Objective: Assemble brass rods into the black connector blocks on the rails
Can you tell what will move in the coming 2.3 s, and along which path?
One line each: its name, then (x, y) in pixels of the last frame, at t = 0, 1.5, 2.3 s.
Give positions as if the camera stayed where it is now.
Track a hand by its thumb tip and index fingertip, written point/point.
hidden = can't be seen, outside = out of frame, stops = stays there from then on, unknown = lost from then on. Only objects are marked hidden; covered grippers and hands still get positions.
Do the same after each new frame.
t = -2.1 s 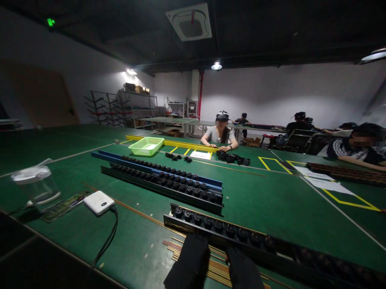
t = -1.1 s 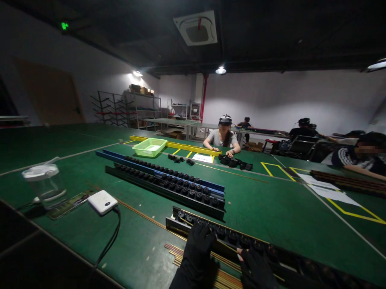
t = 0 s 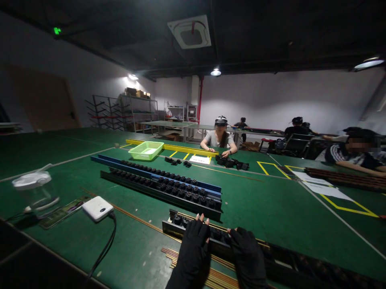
right hand: (234, 236)/(229, 232) (239, 262)/(231, 250) (227, 214)/(225, 214)

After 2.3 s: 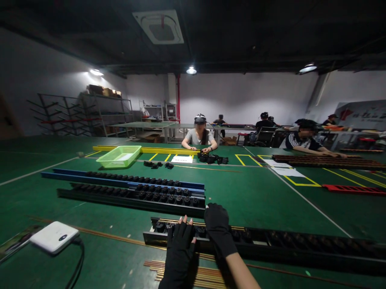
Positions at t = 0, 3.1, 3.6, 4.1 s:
small bunch of brass rods: (199, 225) (208, 225) stops
right hand: (211, 210)/(209, 210) (223, 205)/(221, 206) (222, 216)/(216, 212) (223, 212)/(219, 211)

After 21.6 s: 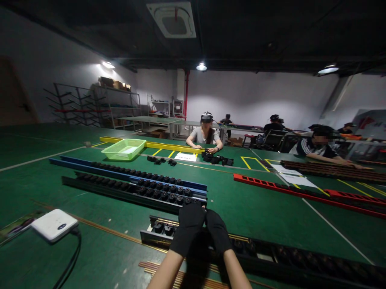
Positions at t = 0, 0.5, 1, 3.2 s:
left hand: (199, 208)/(198, 211) (202, 220)/(204, 224) stops

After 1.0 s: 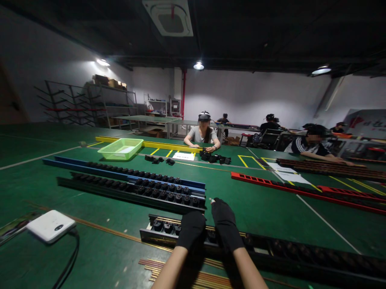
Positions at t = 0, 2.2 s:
right hand: (214, 206)/(210, 203) (235, 212)/(230, 209)

